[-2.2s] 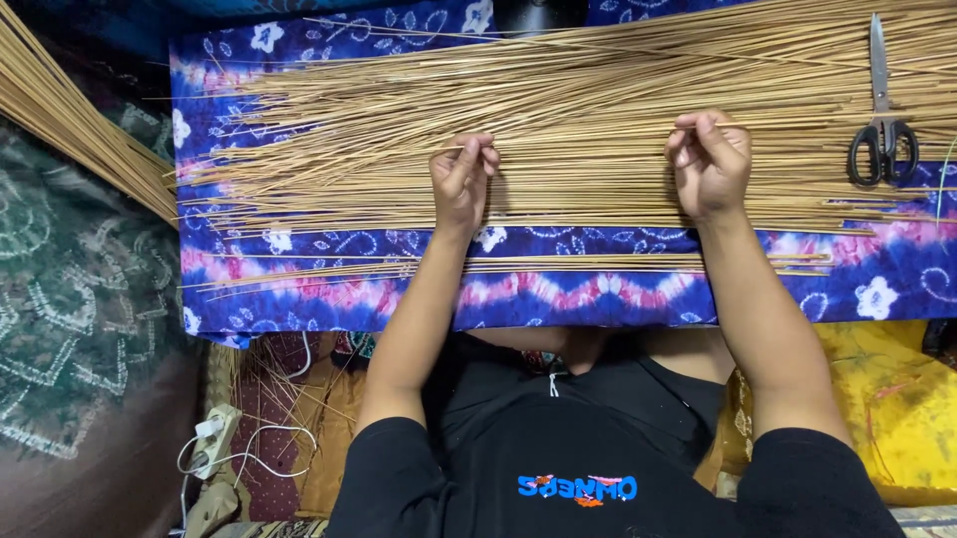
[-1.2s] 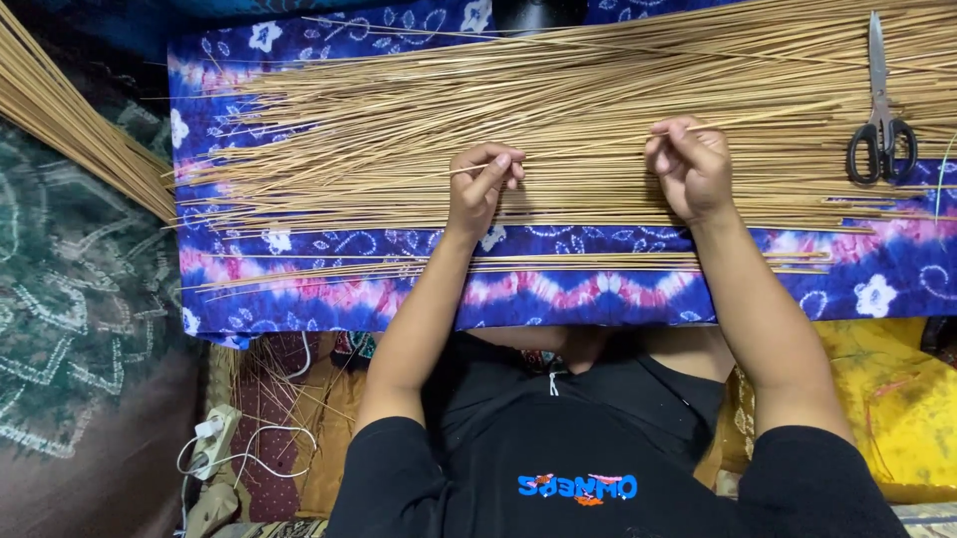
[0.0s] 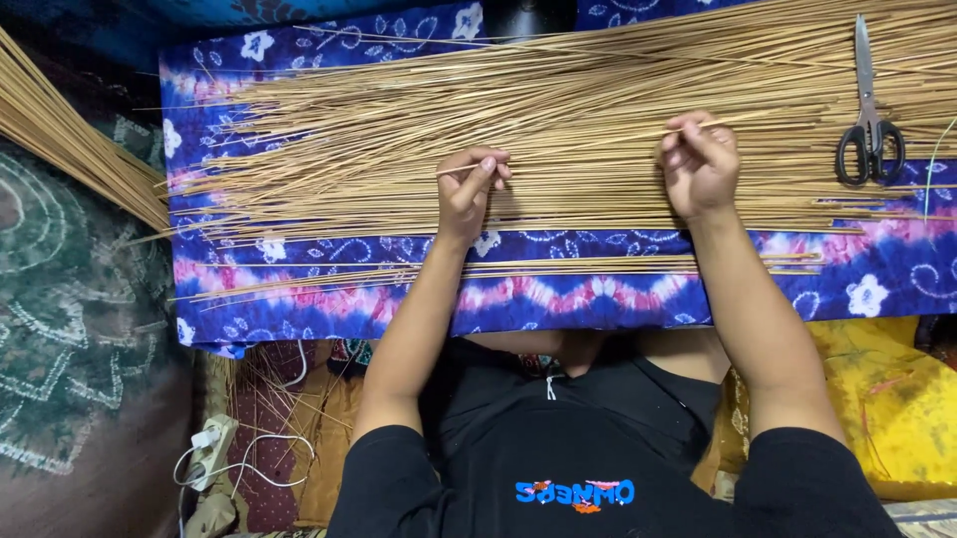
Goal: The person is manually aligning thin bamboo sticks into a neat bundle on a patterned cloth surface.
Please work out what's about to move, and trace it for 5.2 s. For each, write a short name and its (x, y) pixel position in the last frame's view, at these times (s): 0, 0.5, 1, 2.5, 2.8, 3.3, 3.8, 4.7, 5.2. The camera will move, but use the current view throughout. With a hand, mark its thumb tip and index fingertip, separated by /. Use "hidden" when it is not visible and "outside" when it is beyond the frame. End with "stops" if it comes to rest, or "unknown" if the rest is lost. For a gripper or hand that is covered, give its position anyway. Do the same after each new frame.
thin bamboo stick: (452, 170) (416, 174) (434, 190) (494, 241) (494, 243) (488, 251) (486, 252) (477, 249) hidden
small bundle of bamboo sticks: (508, 267) (508, 267) (508, 267) (506, 239) (506, 239) (505, 240) (504, 238) stops
left hand: (492, 159)/(506, 152) (504, 156)/(517, 150) (505, 181)/(516, 175) (553, 238)/(561, 233) (558, 241)/(564, 239) (564, 237)/(563, 239) (568, 236)/(561, 238) (568, 234)/(563, 235) (573, 235)/(569, 237)
right hand: (691, 123)/(676, 122) (658, 134)/(638, 130) (652, 186)/(649, 185) (707, 231)/(699, 227) (709, 232)/(702, 225) (702, 235)/(696, 224) (599, 243)/(603, 234) (575, 236)/(580, 234) (588, 222)/(596, 223)

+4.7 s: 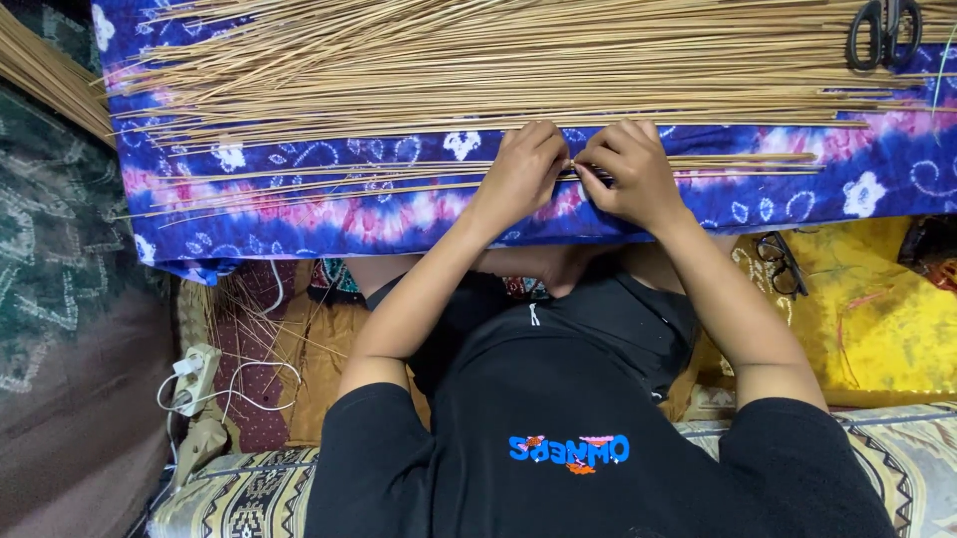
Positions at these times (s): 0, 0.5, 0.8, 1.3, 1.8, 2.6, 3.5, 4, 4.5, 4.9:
left hand: (566, 164)/(561, 165) (572, 164)/(567, 166) (573, 163)/(567, 165) (574, 161)/(567, 165) (573, 161)/(566, 166) (578, 166)/(571, 165) (538, 82)/(541, 64) (546, 77)/(544, 69) stops
right hand: (574, 166)/(580, 163) (589, 148)/(598, 149) (601, 145)/(603, 153) (578, 162)/(587, 163) (578, 165)/(591, 159) (648, 145)/(639, 137) (613, 80)/(607, 60) (581, 67)/(578, 61) stops

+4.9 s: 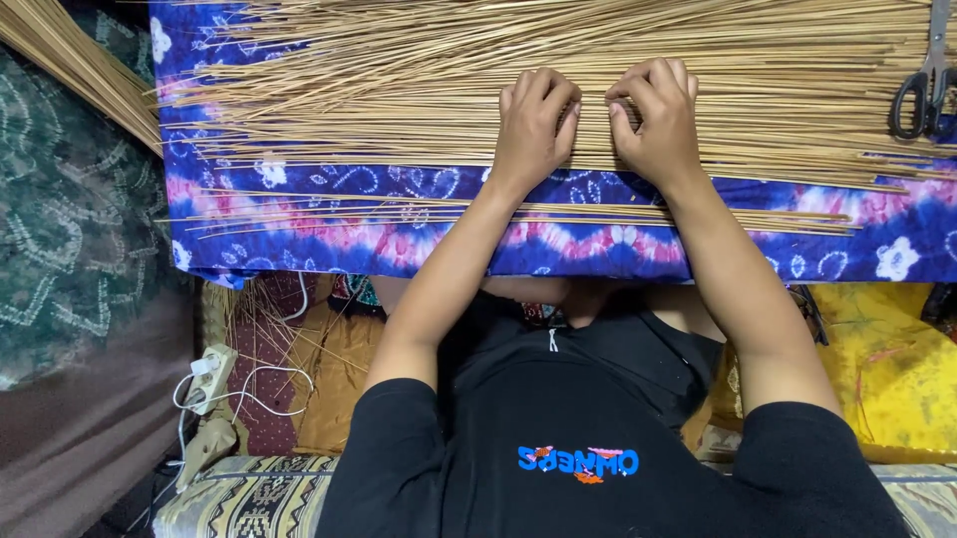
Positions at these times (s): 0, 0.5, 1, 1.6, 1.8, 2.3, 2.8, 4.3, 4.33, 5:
thin bamboo stick: hidden hidden hidden hidden (556, 88) (553, 81) (534, 60) (553, 97) stops
left hand: (576, 107)/(578, 101) (557, 95)/(558, 61) (557, 96)/(562, 88) (558, 91)/(559, 77) (557, 90)/(556, 82) (550, 82)/(549, 75) (472, 62)/(453, 41) (550, 97)/(565, 90) stops
right hand: (616, 105)/(612, 101) (629, 96)/(620, 74) (626, 95)/(620, 85) (633, 91)/(628, 88) (632, 90)/(624, 83) (642, 86)/(642, 84) (675, 91)/(683, 83) (661, 81)/(637, 82) (660, 81)/(635, 83) (665, 81)/(642, 89)

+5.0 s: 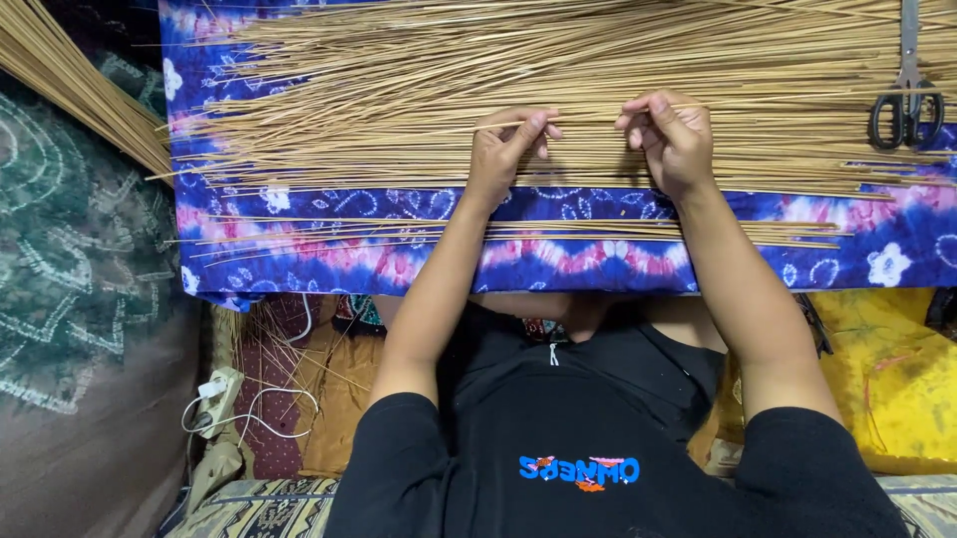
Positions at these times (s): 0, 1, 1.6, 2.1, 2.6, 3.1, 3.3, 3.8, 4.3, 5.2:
thin bamboo stick: (544, 120) (554, 117) (554, 119) (557, 120) (553, 119) (554, 128) (550, 130) (552, 144) stops
left hand: (541, 118)/(556, 112) (551, 126)/(556, 114) (541, 114)/(549, 118) (546, 116)/(549, 116) (541, 119)/(546, 118) (547, 122)/(558, 121) (541, 120)/(551, 123) (552, 133)/(551, 151) stops
right hand: (651, 97)/(630, 106) (638, 110)/(624, 108) (630, 113)/(610, 113) (622, 120)/(605, 113) (647, 102)/(636, 104) (629, 115)/(615, 113) (643, 112)/(625, 110) (626, 127)/(609, 124) stops

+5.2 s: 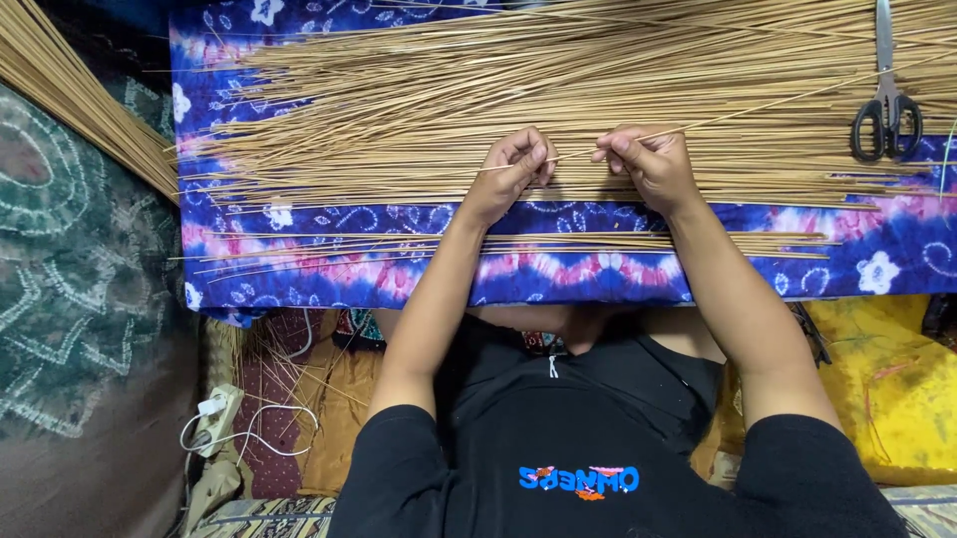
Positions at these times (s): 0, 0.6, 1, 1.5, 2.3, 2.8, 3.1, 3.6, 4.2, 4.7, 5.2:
thin bamboo stick: (547, 160) (546, 161) (545, 161) (546, 161) (546, 162) (546, 163) (546, 162) (546, 162) (545, 160) (545, 156) (546, 131)
left hand: (544, 146)/(545, 160) (544, 146)/(545, 162) (544, 146)/(547, 163) (544, 146)/(545, 165) (540, 146)/(542, 165) (542, 145)/(543, 165) (540, 142)/(547, 161) (540, 144)/(543, 166) (539, 142)/(544, 162) (536, 137)/(536, 161) (522, 126)/(536, 125)
right hand: (616, 142)/(601, 141) (616, 141)/(600, 141) (617, 142)/(601, 140) (616, 140)/(600, 140) (615, 143)/(599, 142) (616, 144)/(600, 143) (616, 142)/(600, 142) (614, 144)/(599, 144) (612, 143)/(597, 142) (618, 136)/(604, 134) (635, 121)/(619, 120)

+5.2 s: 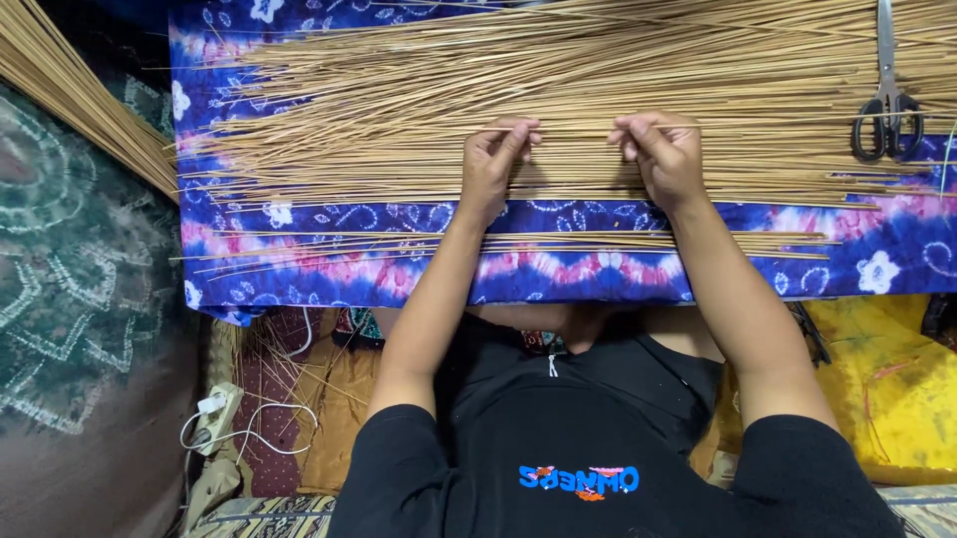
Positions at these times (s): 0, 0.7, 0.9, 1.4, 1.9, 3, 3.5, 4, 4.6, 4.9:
left hand: (523, 125)/(537, 123) (499, 118)/(510, 109) (512, 124)/(513, 110) (517, 127)/(514, 113) (515, 129)/(514, 117) (502, 130)/(503, 126) (489, 124)/(497, 125) (511, 129)/(516, 121) (522, 125)/(528, 124) (525, 124)/(530, 121)
right hand: (637, 120)/(621, 119) (672, 104)/(652, 107) (682, 100)/(663, 101) (685, 100)/(664, 102) (687, 98)/(666, 101) (695, 97)/(676, 98) (695, 98)/(675, 99) (667, 104)/(646, 108) (662, 107)/(641, 110) (656, 107)/(636, 112)

